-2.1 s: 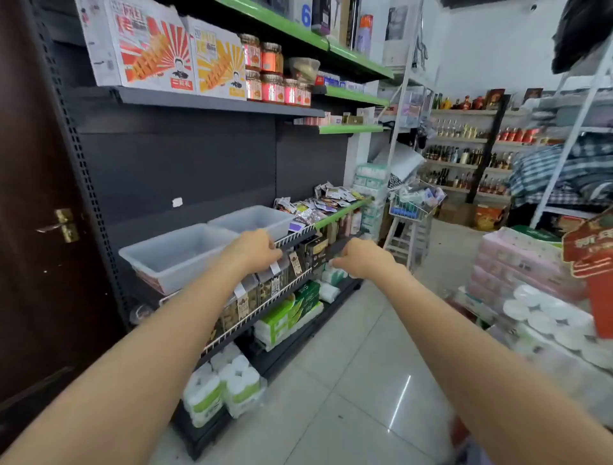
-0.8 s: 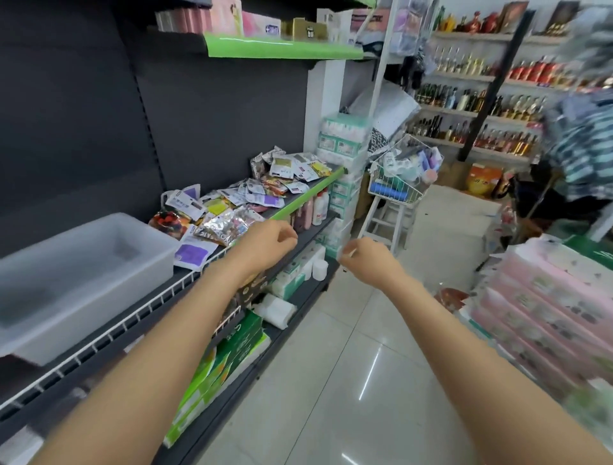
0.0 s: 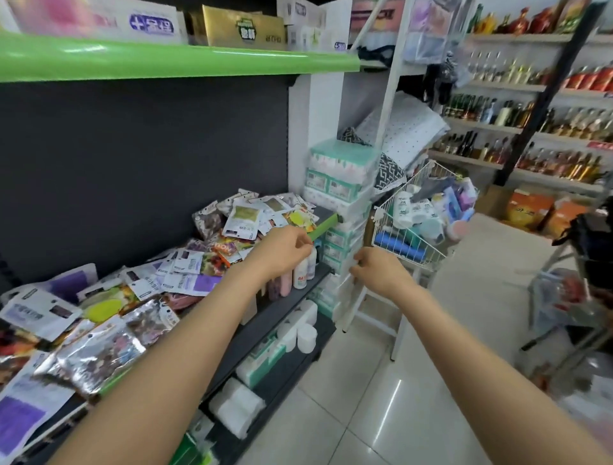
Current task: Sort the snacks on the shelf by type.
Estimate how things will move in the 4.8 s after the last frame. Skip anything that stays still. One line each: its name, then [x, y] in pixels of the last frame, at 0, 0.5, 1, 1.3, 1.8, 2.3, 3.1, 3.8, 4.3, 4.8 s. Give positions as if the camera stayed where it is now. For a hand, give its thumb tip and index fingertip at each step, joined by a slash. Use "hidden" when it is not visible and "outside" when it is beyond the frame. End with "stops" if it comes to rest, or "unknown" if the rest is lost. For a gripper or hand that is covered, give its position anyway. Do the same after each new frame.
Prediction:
white gummy pouch with green teacup picture: [301, 221] [301, 221] [301, 221] [301, 221] [301, 221] [301, 221] [293, 222] [287, 229] [282, 232] [282, 236]
clear orange-edged stone candy packet: hidden hidden hidden [290, 192] [290, 192] [290, 192] [290, 192] [290, 192] [288, 177] [283, 177]
left hand: [309, 244]/[311, 244] [326, 187]/[327, 190] [296, 172]/[297, 175] [280, 175]/[279, 176] [278, 200]/[274, 201] [287, 220]/[263, 203] [288, 222]/[268, 207] [291, 222]/[269, 199] [289, 222]/[267, 201] [268, 196]/[268, 197]
right hand: [351, 265]/[354, 254] [354, 197]/[355, 196] [320, 173]/[319, 174] [300, 170]/[300, 175] [292, 195]/[288, 197] [296, 217]/[282, 199] [291, 207]/[285, 199] [288, 202]/[280, 192] [284, 175]/[281, 177] [277, 198]/[272, 189]

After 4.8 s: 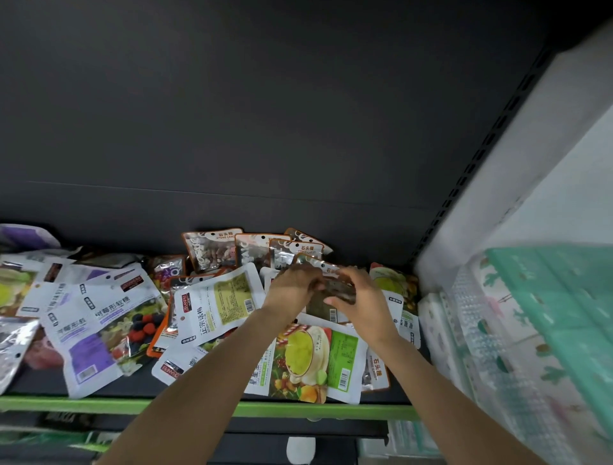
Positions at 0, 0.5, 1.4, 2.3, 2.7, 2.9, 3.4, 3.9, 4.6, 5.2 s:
clear orange-edged stone candy packet: [332, 285] [231, 252] [202, 316] stops
clear orange-edged stone candy packet: [295, 253] [295, 253] [277, 247] [259, 254] [205, 265] [212, 265] [173, 270] [160, 290] stops
clear orange-edged stone candy packet: [259, 248] hidden hidden hidden [267, 259] [264, 256] [245, 274] [216, 293] stops
clear orange-edged stone candy packet: [309, 240] [309, 240] [309, 240] [309, 240] [309, 240] [309, 240] [309, 240] [291, 267] [194, 259] [200, 276]
clear packet of colourful mosaic candy: hidden hidden hidden hidden hidden hidden hidden hidden [286, 272] [273, 270]
left hand: [317, 279]/[322, 277] [223, 262]/[202, 245] [246, 250]/[251, 250] [244, 252]/[233, 242] [183, 266]/[162, 252] [212, 271]/[199, 241] [220, 271]/[231, 245] [275, 264]/[273, 235] [172, 271]/[153, 250] [240, 296]/[239, 267]
right hand: [325, 297]/[336, 271] [312, 299]/[330, 265] [305, 256]/[316, 235] [284, 255]/[285, 250] [283, 268]/[287, 256] [272, 256]/[277, 259] [256, 267]/[258, 252] [302, 259]/[304, 257] [285, 284]/[300, 269] [284, 274]/[297, 262]

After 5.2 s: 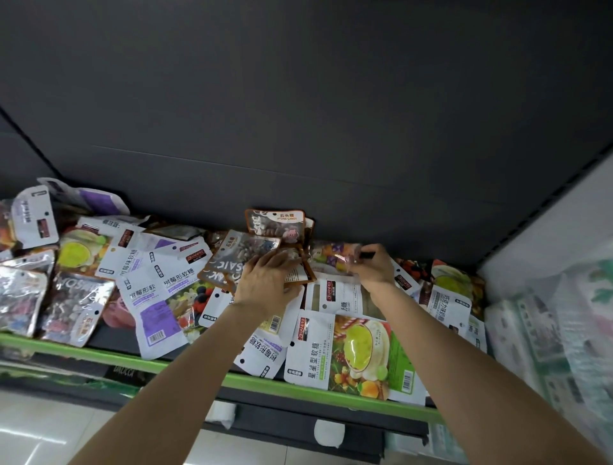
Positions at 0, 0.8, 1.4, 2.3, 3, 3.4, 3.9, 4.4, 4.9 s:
white gummy pouch with green teacup picture: [337, 354] [337, 354] [337, 354] [327, 357] [321, 357] [321, 357] [312, 366] [310, 354] [310, 354]
white pouch with bright green label: [401, 369] [401, 369] [401, 369] [384, 356] [379, 356] [379, 356] [369, 349] [368, 339] [368, 339]
white pouch with olive-brown label: [347, 297] [345, 299] [380, 299] [500, 318] [507, 345] stops
white pouch with olive-brown label: hidden hidden hidden [369, 303] [320, 298] [320, 298] [325, 304] [315, 307] [315, 307]
clear packet of colourful mosaic candy: [334, 257] [266, 248] [265, 251] [265, 251] [265, 251] [265, 251] [265, 251] [265, 251] hidden
clear orange-edged stone candy packet: [450, 376] [450, 376] [450, 376] [450, 376] [450, 376] [450, 376] [441, 377] [429, 302] [272, 249]
white pouch with pink cup picture: [404, 279] [404, 279] [404, 279] [404, 279] [358, 269] [375, 275] [368, 276] stops
left hand: [301, 280]/[301, 251] [248, 259]/[239, 236] [360, 299]/[352, 262] [360, 318]/[366, 267] [327, 304]/[339, 293] [379, 293]/[382, 271] [371, 328]/[364, 296] [398, 290]/[386, 275] [284, 263]/[287, 219]
right hand: [345, 262]/[358, 251] [335, 296]/[349, 260] [402, 289]/[400, 291] [428, 322]/[451, 302] [416, 337]/[433, 299] [413, 330]/[432, 295] [440, 339]/[441, 340] [452, 283]/[458, 286] [396, 314]/[386, 287]

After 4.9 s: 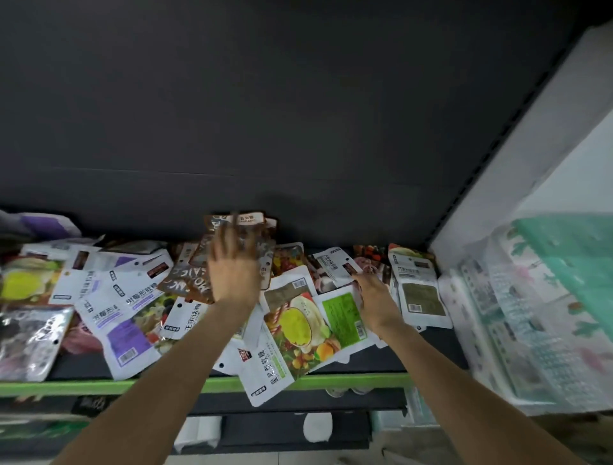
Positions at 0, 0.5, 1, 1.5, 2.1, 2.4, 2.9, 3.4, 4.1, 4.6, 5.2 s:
white gummy pouch with green teacup picture: [285, 345] [288, 357] [281, 360] [284, 362] [284, 361] [291, 357] [290, 361] [286, 343] [361, 300] [391, 315] [395, 333]
white pouch with bright green label: [340, 321] [336, 313] [324, 303] [330, 303] [330, 303] [330, 303] [329, 297] [321, 292] [308, 314] [314, 303] [369, 307]
white pouch with pink cup picture: [369, 270] [376, 295] [411, 254] [407, 275] [410, 264] [403, 276] [416, 278] stops
white pouch with red berry picture: [369, 253] [369, 253] [369, 253] [369, 253] [385, 271] [378, 292] [400, 322] [400, 322] [400, 322] hidden hidden
left hand: [253, 262]/[251, 219] [336, 324]/[330, 270] [323, 310]/[323, 261] [324, 309]/[322, 262] [323, 309]/[321, 264] [331, 306]/[329, 264] [321, 341]/[318, 284] [309, 313]/[298, 270] [319, 321]/[319, 271] [309, 289]/[319, 255] [364, 323]/[374, 297]
right hand: [362, 295]/[351, 272] [393, 294]/[387, 282] [420, 273]/[418, 253] [392, 308]/[391, 277] [405, 279]/[404, 281] [387, 299]/[384, 284] [330, 319]/[341, 281] [327, 308]/[329, 312] [403, 280]/[405, 273] [358, 321]/[367, 279] [384, 297]/[387, 274]

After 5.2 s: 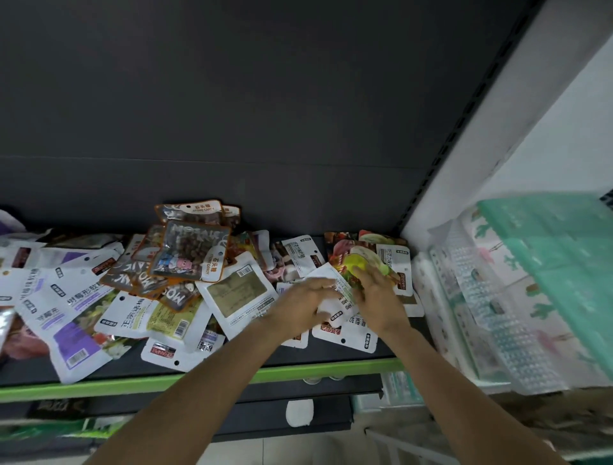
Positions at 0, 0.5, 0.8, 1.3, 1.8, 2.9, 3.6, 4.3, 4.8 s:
white pouch with bright green label: [333, 295] [356, 274] [361, 270] [361, 270] [361, 270] hidden hidden hidden hidden
white pouch with olive-brown label: [241, 297] [252, 311] [262, 306] [265, 301] [359, 272] [389, 287] stops
clear orange-edged stone candy packet: [192, 251] [192, 251] [192, 251] [192, 251] [192, 251] [192, 251] [192, 251] [192, 251] [144, 253]
white pouch with pink cup picture: [298, 257] [298, 257] [298, 257] [298, 257] [298, 257] [341, 259] [359, 257] [343, 253] [343, 253]
white fruit gummy pouch with purple stripe: [295, 331] [295, 331] [295, 331] [295, 331] [295, 331] [282, 306] [297, 297] [299, 295] [302, 291]
left hand: [331, 312]/[342, 285] [279, 314]/[267, 260] [285, 309]/[280, 265] [280, 305]/[275, 260] [296, 284]/[290, 249] [294, 314]/[296, 271] [312, 301]/[300, 269] [278, 297]/[280, 266] [194, 280]/[171, 237]
right hand: [352, 284]/[356, 261] [360, 299]/[355, 253] [292, 304]/[289, 272] [281, 295]/[290, 294] [348, 278]/[354, 249] [328, 284]/[341, 255] [337, 288]/[345, 255] [311, 299]/[323, 263] [249, 283]/[255, 245]

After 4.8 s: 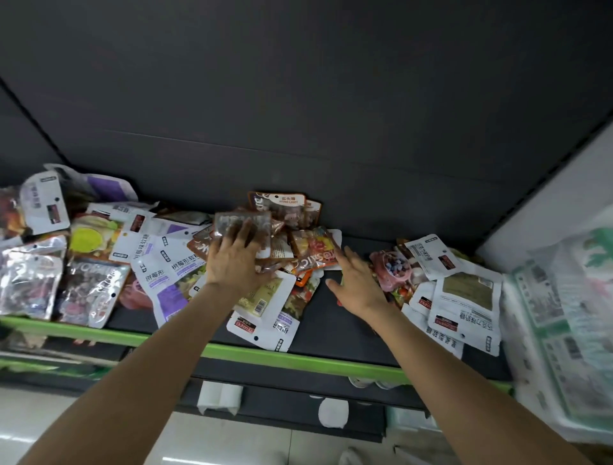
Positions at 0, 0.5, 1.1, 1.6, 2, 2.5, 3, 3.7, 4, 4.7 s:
clear orange-edged stone candy packet: [242, 234] [220, 232] [164, 218] [109, 228] stops
orange-edged packet of colourful mosaic candy: [312, 248] [309, 250] [255, 230] [242, 247] [218, 230] [211, 227] stops
white pouch with purple label: [332, 244] [332, 244] [332, 244] [332, 244] [332, 244] [321, 247] [335, 246] [357, 247] stops
white pouch with bright green label: hidden hidden hidden hidden [298, 251] [298, 251] [298, 251] [301, 249] [310, 255] [344, 252]
left hand: [279, 266]/[262, 223] [259, 261]/[241, 225] [174, 233]/[194, 206] [229, 261]/[234, 237] [226, 245]/[227, 234] [268, 294]/[275, 242] [283, 282]/[278, 238] [286, 279]/[277, 235] stops
right hand: [327, 277]/[335, 242] [304, 267]/[325, 245] [233, 240]/[254, 238] [265, 261]/[285, 239] [246, 261]/[264, 242] [317, 263]/[335, 249] [371, 257]/[363, 242] [317, 254]/[322, 242] [344, 258]/[334, 244] [328, 266]/[330, 242]

